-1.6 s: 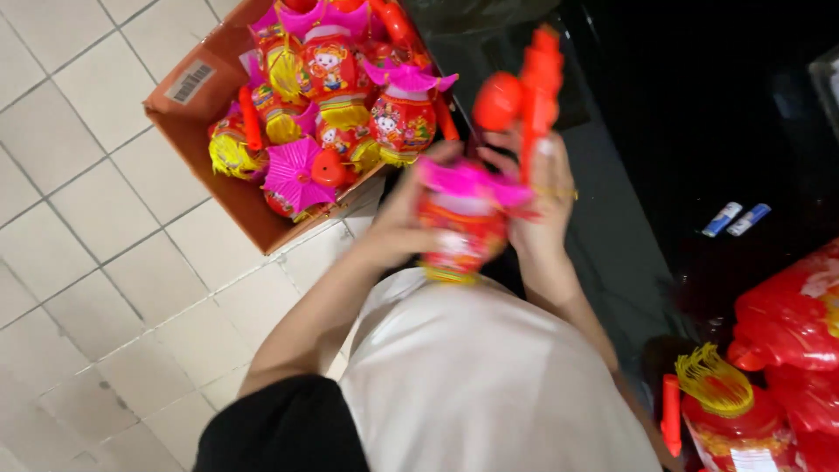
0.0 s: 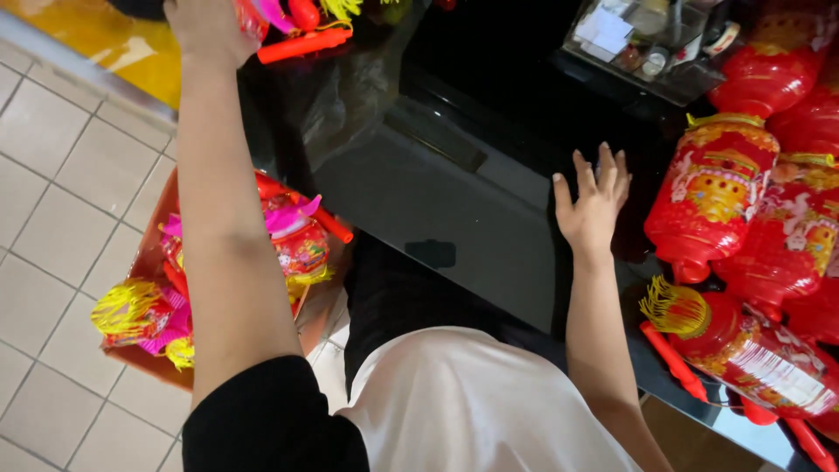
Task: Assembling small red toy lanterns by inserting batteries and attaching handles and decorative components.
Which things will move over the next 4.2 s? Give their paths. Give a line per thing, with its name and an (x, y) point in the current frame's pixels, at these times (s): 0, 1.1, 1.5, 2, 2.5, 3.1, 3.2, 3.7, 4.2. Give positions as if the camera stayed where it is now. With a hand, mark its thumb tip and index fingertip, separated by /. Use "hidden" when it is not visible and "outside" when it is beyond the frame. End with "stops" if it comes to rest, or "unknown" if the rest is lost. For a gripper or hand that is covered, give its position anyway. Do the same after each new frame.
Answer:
small red lantern with pink roof: (246, 17) (499, 181) (521, 208) (567, 250) (545, 237) (532, 207) (527, 200) (530, 202) (538, 210)
left hand: (256, 42)/outside (529, 194)/(484, 122) (534, 248)/(515, 188) (556, 273)/(548, 209) (534, 271)/(552, 200) (519, 204)/(525, 168) (513, 197)/(522, 167) (515, 191)/(525, 178) (527, 209)/(537, 178)
right hand: (559, 175)/(578, 152) (554, 237)/(638, 187) (550, 275)/(568, 218) (531, 278)/(560, 233) (555, 255)/(581, 221) (611, 238)/(619, 215) (591, 237)/(614, 224) (599, 237)/(605, 223) (607, 239)/(582, 238)

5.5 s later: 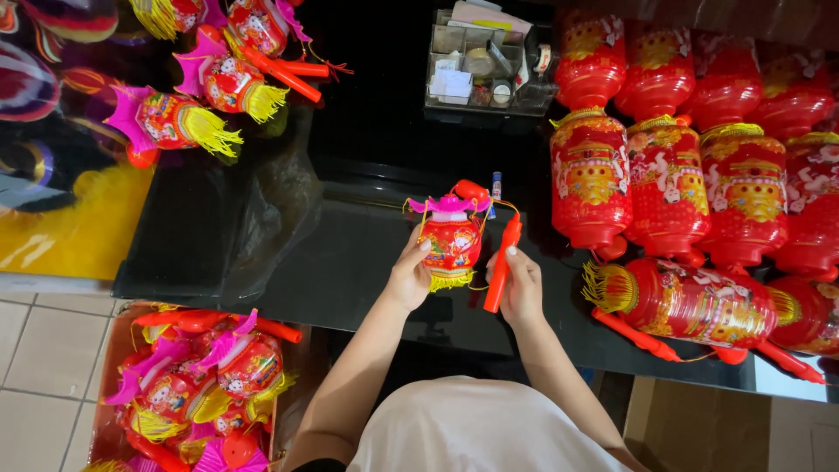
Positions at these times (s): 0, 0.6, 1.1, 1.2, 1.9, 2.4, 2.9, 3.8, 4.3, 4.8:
small red lantern with pink roof: (450, 244) (470, 290) (474, 291) (474, 294) (462, 297) (478, 297) (465, 300) (465, 304) (455, 280) (384, 241)
left hand: (432, 245)/(438, 221) (461, 335)/(452, 267) (460, 328)/(456, 294) (456, 333)/(456, 300) (438, 307)/(465, 282) (441, 305)/(456, 284) (453, 289)/(455, 275) (457, 337)/(469, 281) (428, 338)/(434, 279) (405, 258)/(368, 217)
right hand: (510, 248)/(492, 263) (518, 298)/(514, 295) (522, 313)/(523, 301) (521, 318)/(523, 307) (554, 281)/(520, 288) (542, 275)/(507, 261) (517, 293)/(498, 287) (546, 286)/(527, 285) (529, 303)/(542, 295) (508, 230)/(496, 214)

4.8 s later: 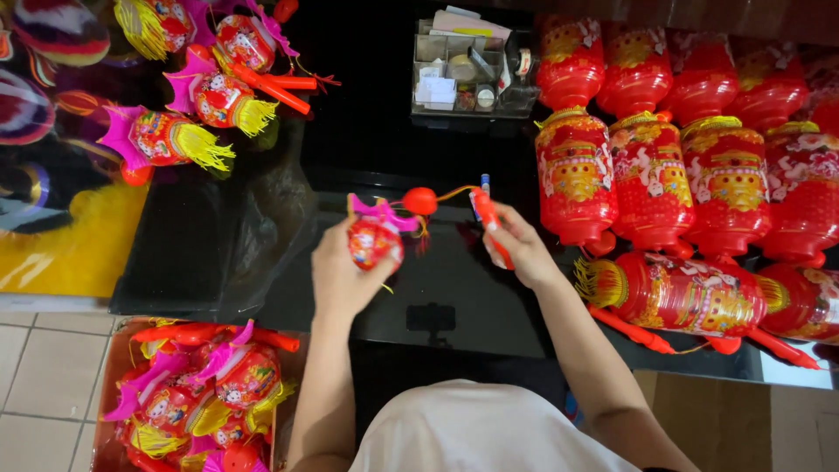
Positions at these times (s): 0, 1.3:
small red lantern with pink roof: (374, 243) (333, 225)
left hand: (394, 258)/(356, 220) (435, 201)/(445, 190)
right hand: (495, 227)/(483, 212) (477, 232)/(478, 243)

